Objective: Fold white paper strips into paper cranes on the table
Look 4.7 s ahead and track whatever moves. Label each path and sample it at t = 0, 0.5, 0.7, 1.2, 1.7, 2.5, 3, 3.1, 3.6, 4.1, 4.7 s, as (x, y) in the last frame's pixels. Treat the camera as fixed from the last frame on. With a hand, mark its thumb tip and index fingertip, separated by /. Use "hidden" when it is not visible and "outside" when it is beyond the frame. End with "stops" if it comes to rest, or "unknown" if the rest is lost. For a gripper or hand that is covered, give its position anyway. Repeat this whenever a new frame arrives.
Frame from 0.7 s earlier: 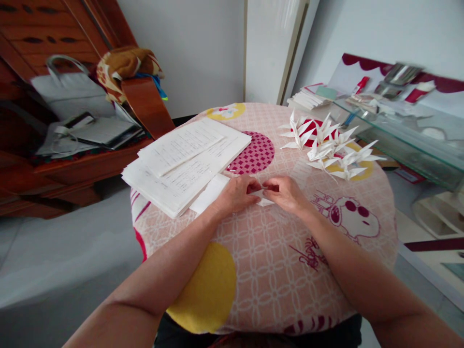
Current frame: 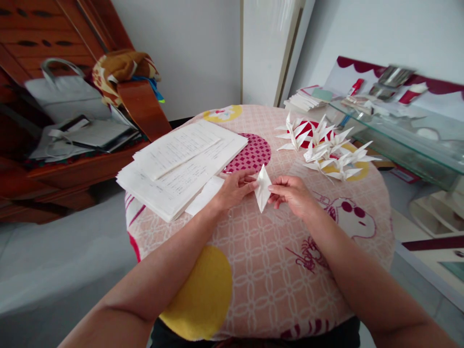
partly folded white paper crane: (262, 189) (258, 195) stops
left hand: (261, 184)/(260, 174) (255, 193)/(260, 183) (255, 192)/(264, 184) (254, 198)/(259, 198) (257, 202)/(259, 201) (255, 199)/(258, 203) (252, 199)/(254, 202) (252, 198)/(253, 203) (250, 197)/(252, 202) (257, 197)/(257, 200) (252, 196)/(253, 202)
right hand: (265, 190)/(271, 191) (268, 201)/(272, 206) (271, 197)/(265, 199) (266, 201)/(264, 205) (265, 201)/(264, 206) (265, 200)/(262, 205) (266, 196)/(265, 203) stops

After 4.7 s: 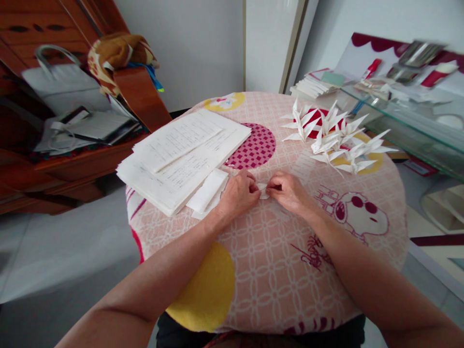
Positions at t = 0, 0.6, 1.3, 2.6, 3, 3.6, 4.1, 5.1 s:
left hand: (255, 190)/(256, 196) (255, 191)/(254, 197) (254, 194)/(261, 198) (257, 188)/(259, 188) (259, 193)/(263, 186) (259, 191)/(264, 194) (257, 198)/(263, 200) (257, 195)/(260, 198)
right hand: (269, 190)/(268, 195) (268, 189)/(268, 194) (267, 191)/(268, 194) (271, 190)/(264, 188) (270, 192)/(268, 191) (271, 193)/(268, 194) (268, 199)/(271, 207) (268, 196)/(269, 202)

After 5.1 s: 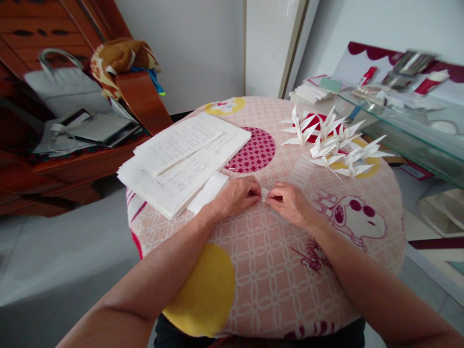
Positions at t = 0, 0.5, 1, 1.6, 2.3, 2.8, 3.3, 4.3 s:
partly folded white paper crane: (265, 194) (264, 194) (263, 194) (263, 193) (265, 193) (263, 194) (263, 194) (268, 183)
left hand: (258, 198)/(260, 201) (254, 194)/(255, 198) (254, 195)/(255, 198) (255, 194)/(255, 198) (256, 195)/(255, 199) (247, 197)/(255, 195) (263, 191)/(262, 192) (272, 188)/(271, 187)
right hand: (268, 200)/(269, 205) (270, 198)/(270, 204) (269, 198)/(269, 202) (267, 197)/(269, 201) (268, 198)/(275, 202) (267, 199)/(273, 201) (267, 198)/(275, 203) (271, 184)/(271, 192)

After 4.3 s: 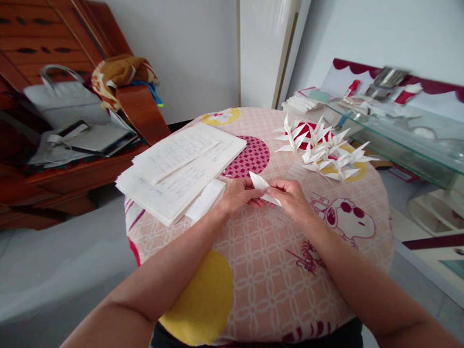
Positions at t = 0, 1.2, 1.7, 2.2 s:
partly folded white paper crane: (263, 189) (265, 202) stops
left hand: (267, 193)/(266, 192) (258, 202)/(264, 205) (259, 203)/(262, 207) (257, 199)/(260, 203)
right hand: (266, 189)/(267, 197) (271, 200)/(265, 207) (267, 206)/(267, 213) (270, 201)/(270, 208)

